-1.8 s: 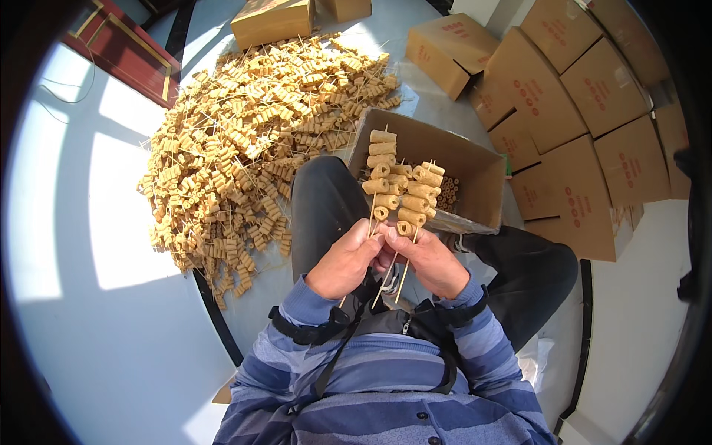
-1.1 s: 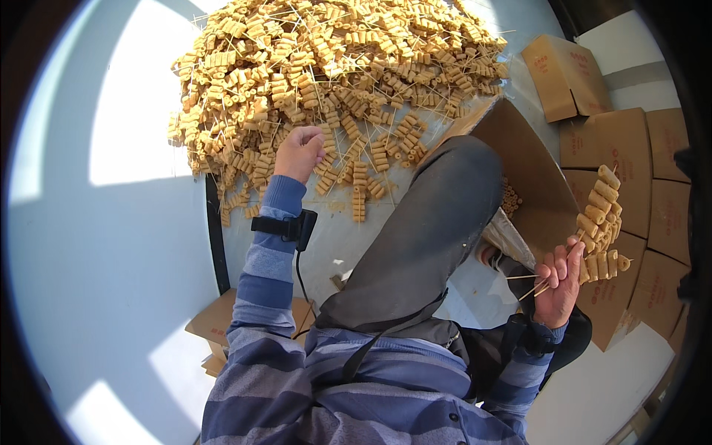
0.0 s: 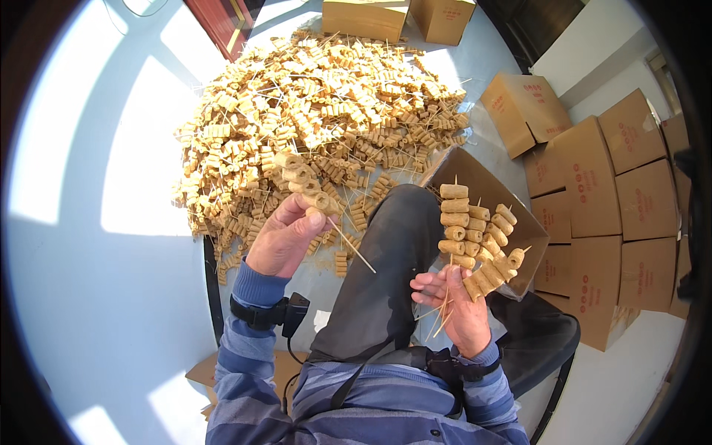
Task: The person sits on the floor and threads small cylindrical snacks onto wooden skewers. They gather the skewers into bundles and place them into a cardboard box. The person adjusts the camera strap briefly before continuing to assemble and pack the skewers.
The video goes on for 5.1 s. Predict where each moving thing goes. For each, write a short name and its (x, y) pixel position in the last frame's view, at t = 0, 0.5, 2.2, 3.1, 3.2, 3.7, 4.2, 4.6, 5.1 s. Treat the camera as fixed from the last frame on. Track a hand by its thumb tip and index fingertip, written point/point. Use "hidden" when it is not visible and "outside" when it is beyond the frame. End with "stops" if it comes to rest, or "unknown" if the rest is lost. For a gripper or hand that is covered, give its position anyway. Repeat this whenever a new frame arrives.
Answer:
bundle of snack skewers: (476, 236) (519, 287) (468, 291) (442, 286) (445, 288) (439, 291) (438, 287) (426, 271) (448, 282)
left hand: (313, 220)/(318, 207) (458, 308)/(462, 291) (441, 256)/(465, 258) (403, 242)/(452, 258) (405, 243)/(456, 254) (389, 252)/(452, 246) (393, 245)/(450, 240) (385, 243)/(442, 233) (427, 269)/(459, 244)
right hand: (457, 268)/(442, 276) (499, 311)/(482, 308) (461, 318)/(437, 318) (451, 325)/(462, 312) (448, 330)/(462, 314) (455, 328)/(462, 313) (458, 320)/(436, 320) (481, 304)/(476, 300) (461, 312)/(472, 293)

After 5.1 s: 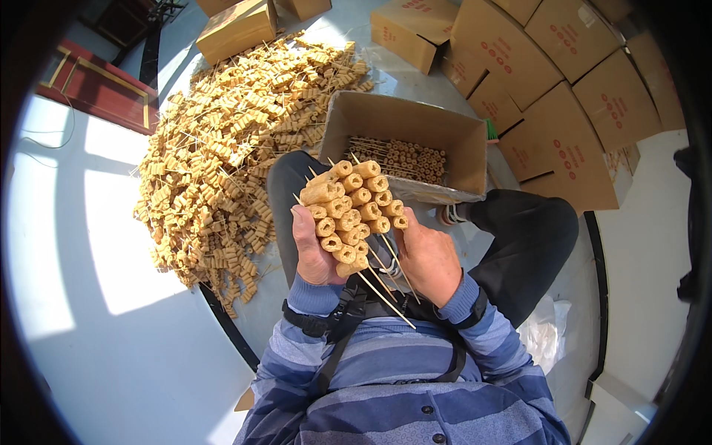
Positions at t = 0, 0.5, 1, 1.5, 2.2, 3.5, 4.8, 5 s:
bundle of snack skewers: (353, 209) (345, 217) (334, 204) (333, 200) (362, 141) (362, 146) (363, 154) (362, 154)
left hand: (287, 205)/(340, 170) (279, 204)/(352, 171) (289, 194)/(323, 161) (290, 206)/(333, 172) (329, 136)/(362, 124) (326, 168)/(323, 155) (326, 163)/(325, 147) (360, 169)/(360, 160)
right hand: (401, 234)/(402, 210) (388, 246)/(393, 232) (344, 276)/(375, 174) (324, 243)/(364, 167) (358, 180)/(384, 126) (375, 153)/(364, 131) (369, 167)/(370, 136) (368, 168)/(370, 138)

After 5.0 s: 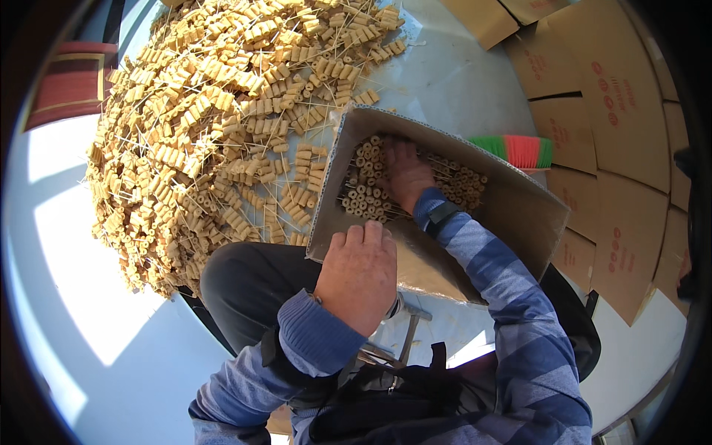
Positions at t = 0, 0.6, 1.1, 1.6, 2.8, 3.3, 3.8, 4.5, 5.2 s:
left hand: (375, 259)/(377, 235) (345, 202)/(347, 180) (345, 201)/(347, 175) (343, 206)/(339, 201) (318, 206)/(301, 198) (319, 209)/(303, 197) (323, 209)/(305, 196) (322, 203)/(309, 196) (327, 202)/(313, 192)
right hand: (380, 182)/(390, 139) (380, 172)/(374, 146) (380, 168)/(375, 147) (373, 181)/(371, 158) (407, 185)/(402, 178) (401, 184)/(398, 177) (395, 184)/(400, 178) (368, 198)/(379, 209) (392, 162)/(391, 159)

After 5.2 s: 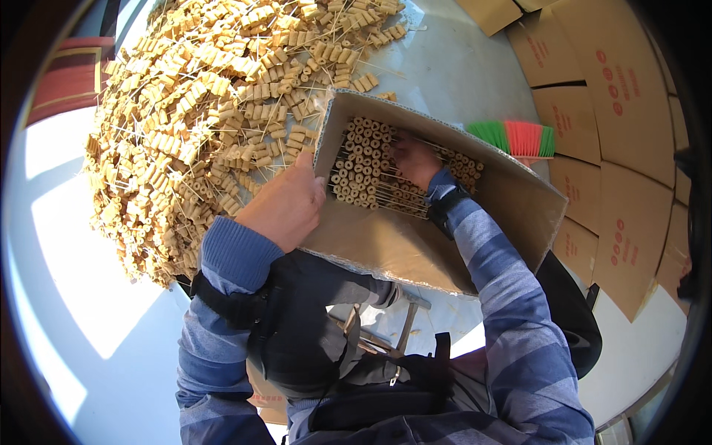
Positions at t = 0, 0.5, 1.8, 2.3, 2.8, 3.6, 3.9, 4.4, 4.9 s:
bundle of snack skewers: hidden hidden hidden hidden (285, 149) (227, 183) (152, 239) (348, 428) (485, 410)
left hand: (322, 185)/(308, 175) (333, 170)/(315, 160) (288, 217)/(266, 210) (283, 160)/(284, 177) (287, 146)/(294, 158) (213, 184)/(224, 190) (151, 248)/(170, 253) (323, 432)/(334, 422) outside/(403, 415)
right hand: (391, 147)/(390, 145) (393, 167)/(395, 167) (477, 315)/(477, 308) (474, 313)/(475, 308) (469, 309)/(471, 301) (461, 318)/(463, 307) (446, 336)/(448, 321) outside/(272, 420) outside/(368, 422)

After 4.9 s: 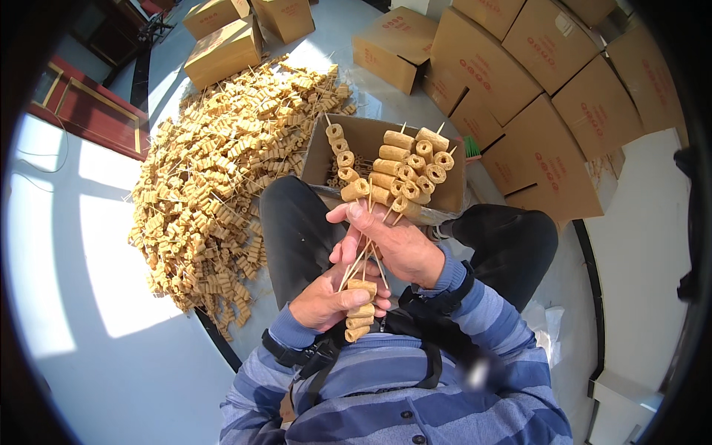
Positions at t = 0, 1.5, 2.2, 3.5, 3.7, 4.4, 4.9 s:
bundle of snack skewers: (392, 172) (399, 229) (391, 233) (385, 241) (378, 241) (375, 244) (372, 251)
left hand: (364, 288)/(378, 275) (344, 227)/(345, 206) (346, 230)/(360, 206) (342, 244)/(376, 217) (339, 246)/(387, 224) (342, 247)/(381, 210) (342, 259)/(384, 214)
right hand: (359, 204)/(335, 220) (394, 267)/(385, 278) (392, 263)/(381, 271) (406, 259)/(390, 302) (392, 265)/(380, 303) (391, 271)/(376, 306) (425, 212)/(414, 224)

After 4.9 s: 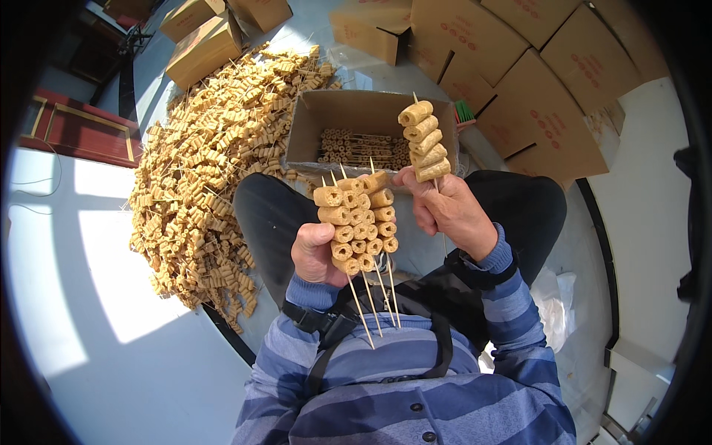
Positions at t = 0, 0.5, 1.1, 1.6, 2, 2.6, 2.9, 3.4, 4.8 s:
bundle of snack skewers: (356, 220) (338, 212) (348, 204) (367, 177) (394, 116) (410, 144) (368, 119) (187, 284) (409, 179)
left hand: (322, 231)/(367, 180) (305, 220)/(345, 173) (314, 219)/(346, 176) (351, 167)/(374, 138) (394, 135)/(386, 89) (406, 162)/(413, 127) (353, 140)/(377, 94) (186, 331)/(191, 236) (407, 194)/(415, 171)
right hand: (409, 173)/(401, 189) (395, 187)/(394, 190) (383, 229)/(388, 223) (398, 242)/(403, 235) (485, 202)/(470, 189) (460, 176)/(461, 176) (429, 207)/(424, 203) (453, 248)/(444, 250) (440, 264)/(434, 260)

